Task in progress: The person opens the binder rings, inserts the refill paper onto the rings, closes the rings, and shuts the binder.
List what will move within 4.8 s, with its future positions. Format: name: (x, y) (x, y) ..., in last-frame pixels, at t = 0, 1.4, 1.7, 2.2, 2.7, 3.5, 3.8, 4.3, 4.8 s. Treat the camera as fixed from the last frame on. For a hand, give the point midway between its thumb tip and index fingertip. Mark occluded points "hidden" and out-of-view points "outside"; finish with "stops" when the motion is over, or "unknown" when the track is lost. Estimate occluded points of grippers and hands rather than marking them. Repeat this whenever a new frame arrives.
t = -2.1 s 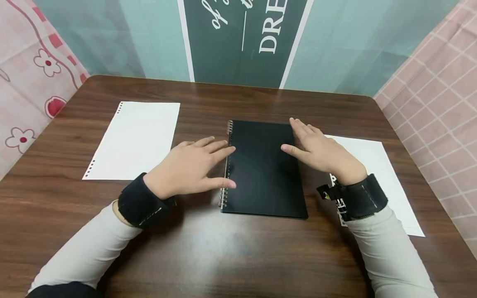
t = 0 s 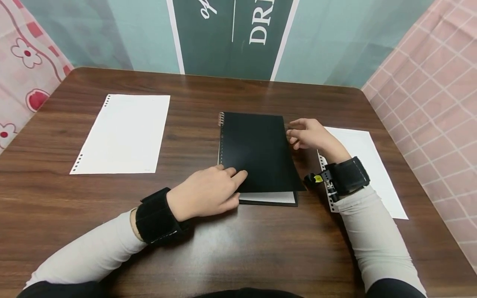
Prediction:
black ring binder: (258, 156) (259, 152) (253, 151) (251, 151) (249, 152) (250, 153) stops
left hand: (242, 187) (236, 194) (235, 191) (243, 187) (239, 177) (218, 166) (214, 166) (207, 168) (200, 163)
right hand: (294, 127) (295, 118) (287, 107) (273, 94) (256, 86) (239, 89) (253, 115) (268, 146) unknown

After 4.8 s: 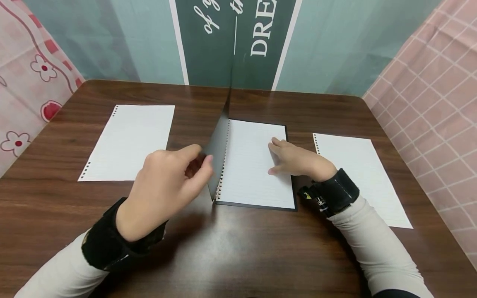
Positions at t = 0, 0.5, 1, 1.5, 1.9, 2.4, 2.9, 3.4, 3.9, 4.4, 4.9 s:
black ring binder: (250, 161) (244, 162) (235, 161) (235, 162) (235, 163) (236, 163) (237, 164) stops
left hand: (200, 170) (187, 156) (162, 164) (151, 176) (148, 186) (149, 196) (152, 206) (159, 202) (230, 181) (237, 185) (233, 188)

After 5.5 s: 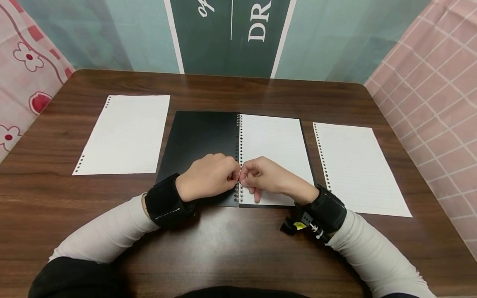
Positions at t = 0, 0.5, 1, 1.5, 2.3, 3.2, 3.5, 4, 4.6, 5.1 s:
left hand: (232, 182) (238, 192) (238, 195) (235, 195) (239, 143) (238, 116) (238, 117) (238, 117) (238, 117) (237, 129)
right hand: (247, 185) (248, 186) (246, 195) (247, 193) (256, 148) (244, 117) (245, 117) (246, 117) (247, 116) (246, 125)

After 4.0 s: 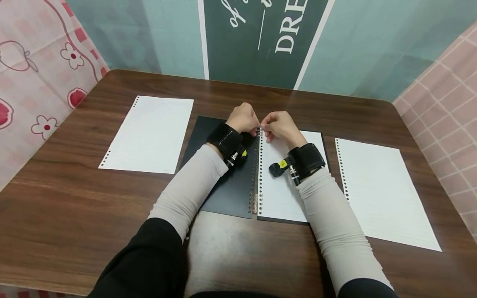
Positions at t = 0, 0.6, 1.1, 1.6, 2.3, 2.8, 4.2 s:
left hand: (261, 125) (260, 126) (260, 137) (260, 136) (261, 133) stops

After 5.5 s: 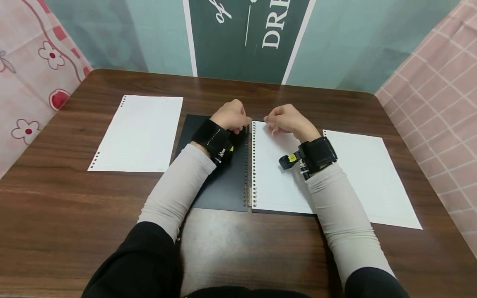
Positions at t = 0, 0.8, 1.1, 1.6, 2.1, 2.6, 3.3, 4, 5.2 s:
left hand: (251, 124) (272, 127) (283, 133) (296, 142) (303, 147) (310, 153) (320, 154) (325, 150) (326, 144)
right hand: (272, 121) (320, 117) (339, 121) (366, 135) (392, 142) (404, 150) (395, 150) (389, 153) (399, 147)

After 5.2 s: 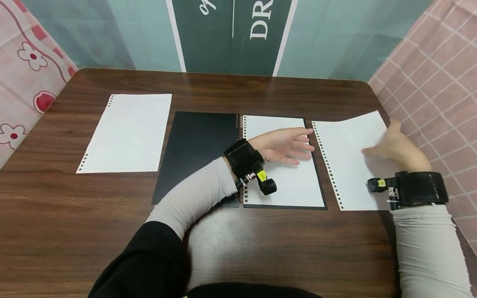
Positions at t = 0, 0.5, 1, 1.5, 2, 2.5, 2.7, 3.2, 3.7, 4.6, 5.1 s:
white punched refill sheet: (360, 163) (359, 161) (364, 155) (364, 150) (361, 147) (360, 144) (360, 143) (359, 142) (360, 139) (361, 129) (360, 120)
left hand: (316, 136) (317, 135) (321, 133) (322, 134) (333, 143) (335, 147) (338, 148) (341, 152) (340, 149) (336, 139) (330, 133)
right hand: (391, 136) (396, 139) (402, 133) (403, 125) (395, 120) (395, 115) (397, 114) (397, 110) (401, 105) (411, 94) unknown

